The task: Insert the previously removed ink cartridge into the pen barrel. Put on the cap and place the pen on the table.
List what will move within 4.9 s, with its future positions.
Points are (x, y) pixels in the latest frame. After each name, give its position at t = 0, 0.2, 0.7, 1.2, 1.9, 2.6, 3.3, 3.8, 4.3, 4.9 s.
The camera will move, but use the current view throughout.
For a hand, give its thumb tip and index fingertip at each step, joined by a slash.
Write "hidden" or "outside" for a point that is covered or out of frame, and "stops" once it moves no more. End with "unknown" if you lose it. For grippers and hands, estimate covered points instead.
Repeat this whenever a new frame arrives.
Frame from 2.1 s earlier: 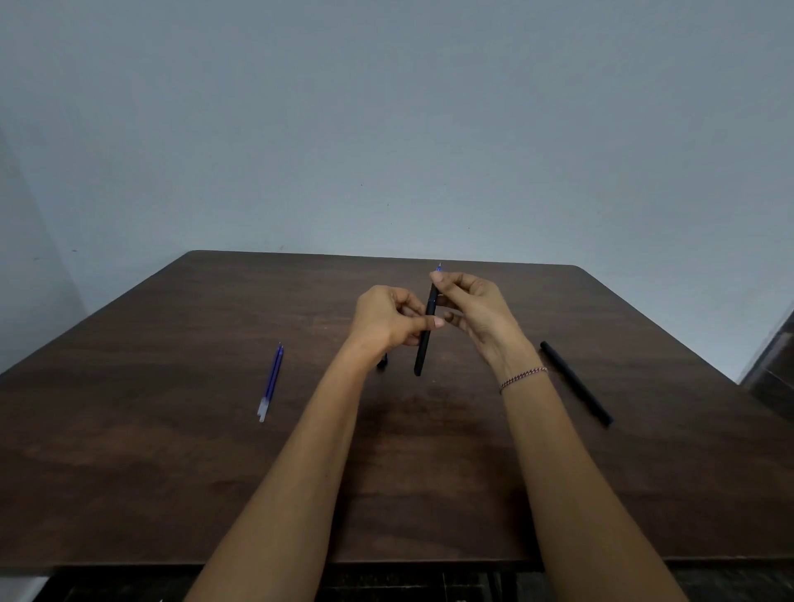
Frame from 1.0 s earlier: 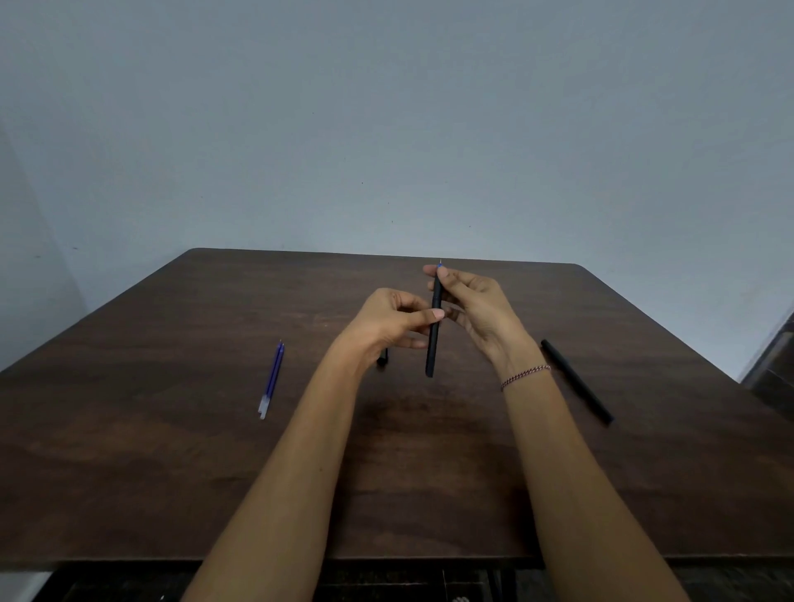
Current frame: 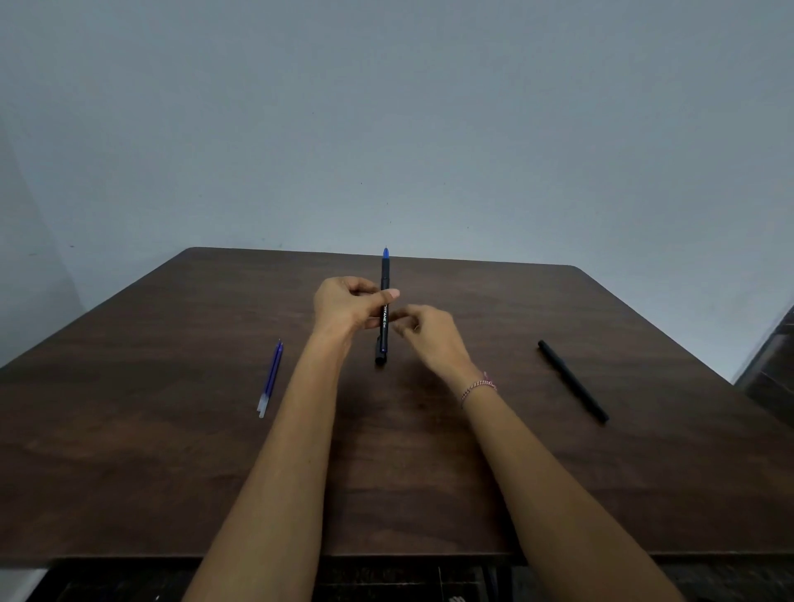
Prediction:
black pen with blue tip: (385, 304) (383, 304) (386, 305) (388, 306) (397, 319) (413, 345) (414, 336) (410, 330) (408, 325) (412, 323)
black pen cap with blue clip: (380, 359) (380, 359) (381, 360) (407, 334) (441, 301) (458, 287) (436, 293) (425, 288) (416, 282) (419, 280)
left hand: (397, 290)/(382, 290) (398, 290)/(382, 292) (401, 292)/(385, 291) (404, 294)/(387, 294) (413, 311)/(397, 310) (430, 343)/(415, 339) (432, 335)/(414, 330) (424, 323)/(412, 322) (417, 321)/(413, 321) (413, 316)/(418, 320)
right hand: (397, 321)/(386, 315) (389, 332)/(377, 326) (366, 339)/(377, 329) (385, 350)/(388, 337) (442, 295)/(440, 286) (453, 271)/(470, 271) (432, 278)/(442, 280) (415, 286)/(431, 273) (399, 305)/(416, 263) (404, 299)/(422, 262)

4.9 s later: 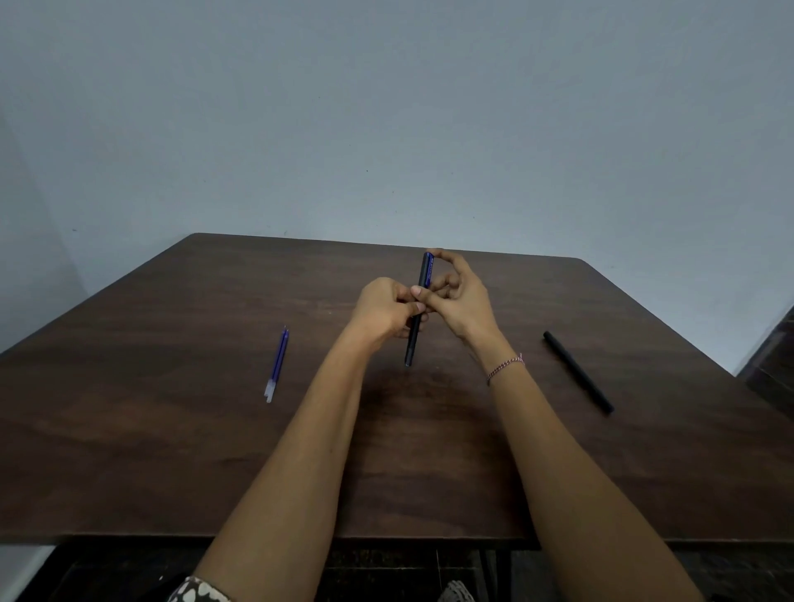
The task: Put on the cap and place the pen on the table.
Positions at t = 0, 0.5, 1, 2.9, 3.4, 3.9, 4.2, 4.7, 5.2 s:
black pen with blue tip: (418, 313) (410, 313) (417, 317) (556, 376) (566, 380) stops
black pen cap with blue clip: (427, 269) (420, 269) (426, 276) (541, 343) (549, 347) (549, 346) (548, 344) (544, 343) (550, 340)
left hand: (419, 306)/(424, 310) (413, 302)/(419, 308) (419, 308)/(421, 314) (561, 369)/(550, 361) (569, 374)/(557, 365) (565, 369)/(555, 362) (560, 358)/(550, 358) (547, 357)/(548, 362) (563, 357)/(559, 355)

